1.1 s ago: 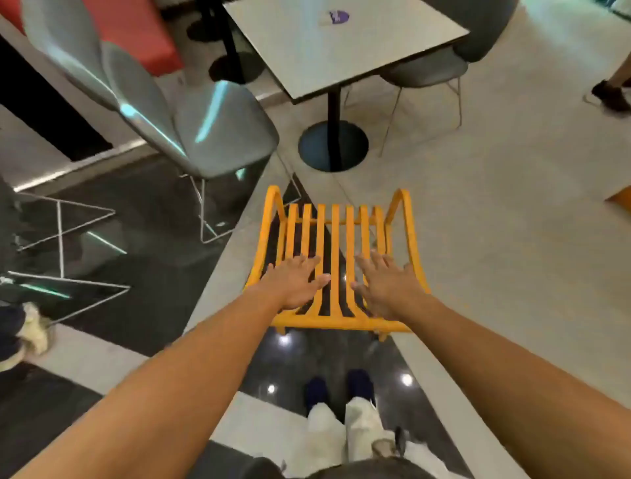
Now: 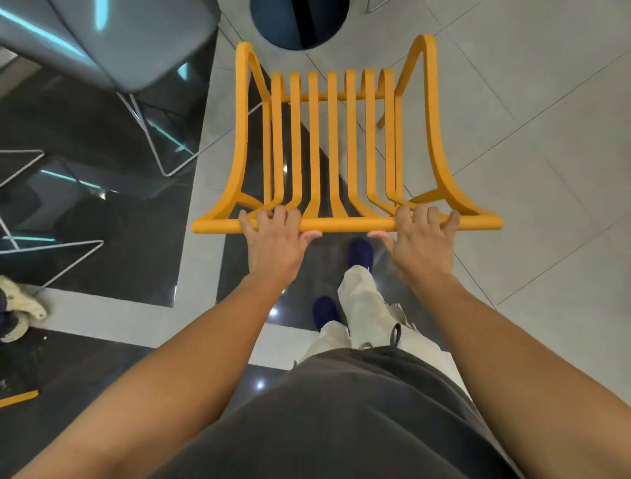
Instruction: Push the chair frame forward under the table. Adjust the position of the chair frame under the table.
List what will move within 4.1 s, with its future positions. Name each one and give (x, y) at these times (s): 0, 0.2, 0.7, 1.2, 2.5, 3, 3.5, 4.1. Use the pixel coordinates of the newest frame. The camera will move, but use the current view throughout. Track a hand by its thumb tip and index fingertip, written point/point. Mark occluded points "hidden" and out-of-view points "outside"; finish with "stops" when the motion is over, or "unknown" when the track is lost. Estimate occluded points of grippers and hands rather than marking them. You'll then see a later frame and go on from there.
yellow slatted chair frame: (335, 158) (349, 118) (371, 13) outside outside outside outside outside
left hand: (313, 230)/(288, 226) (326, 187)/(300, 185) (350, 85)/(309, 93) outside/(318, 23) outside outside outside outside
right hand: (378, 230)/(409, 221) (391, 189)/(420, 183) (421, 76)/(435, 79) outside outside outside outside outside

